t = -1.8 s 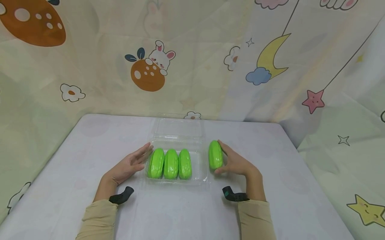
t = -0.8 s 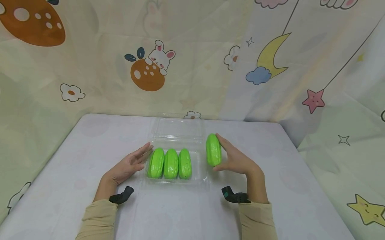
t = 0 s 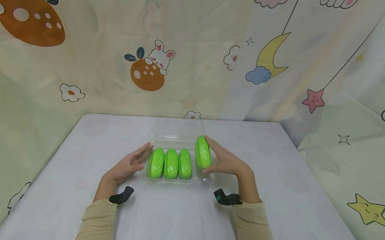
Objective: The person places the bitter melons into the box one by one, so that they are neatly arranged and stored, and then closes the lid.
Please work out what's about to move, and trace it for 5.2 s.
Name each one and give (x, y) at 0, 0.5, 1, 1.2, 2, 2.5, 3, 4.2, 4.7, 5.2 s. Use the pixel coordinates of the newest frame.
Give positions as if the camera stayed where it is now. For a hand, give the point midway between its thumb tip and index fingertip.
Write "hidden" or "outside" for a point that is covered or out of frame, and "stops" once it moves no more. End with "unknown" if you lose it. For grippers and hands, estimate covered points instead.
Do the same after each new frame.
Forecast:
green bitter melon: (203, 153) (199, 156) (198, 158) (197, 161) (197, 162) (197, 163) (197, 164) stops
right hand: (206, 155) (202, 158) (199, 160) (198, 161) (197, 163) (196, 163) (197, 160) (199, 165) (198, 167) (208, 143)

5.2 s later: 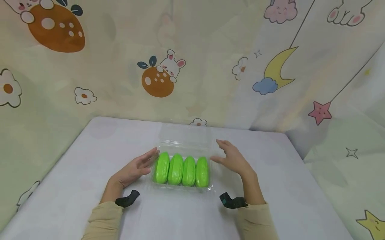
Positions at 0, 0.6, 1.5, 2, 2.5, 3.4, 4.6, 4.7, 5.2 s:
clear plastic box with hinged lid: (183, 159) (183, 159) (182, 157) (182, 154) (184, 157) (183, 166) stops
left hand: (155, 160) (155, 161) (155, 160) (155, 160) (155, 159) (153, 149) (155, 156) (155, 158) (154, 168)
right hand: (215, 150) (212, 141) (208, 140) (208, 137) (211, 143) (213, 151) (215, 159) (215, 161) (215, 171)

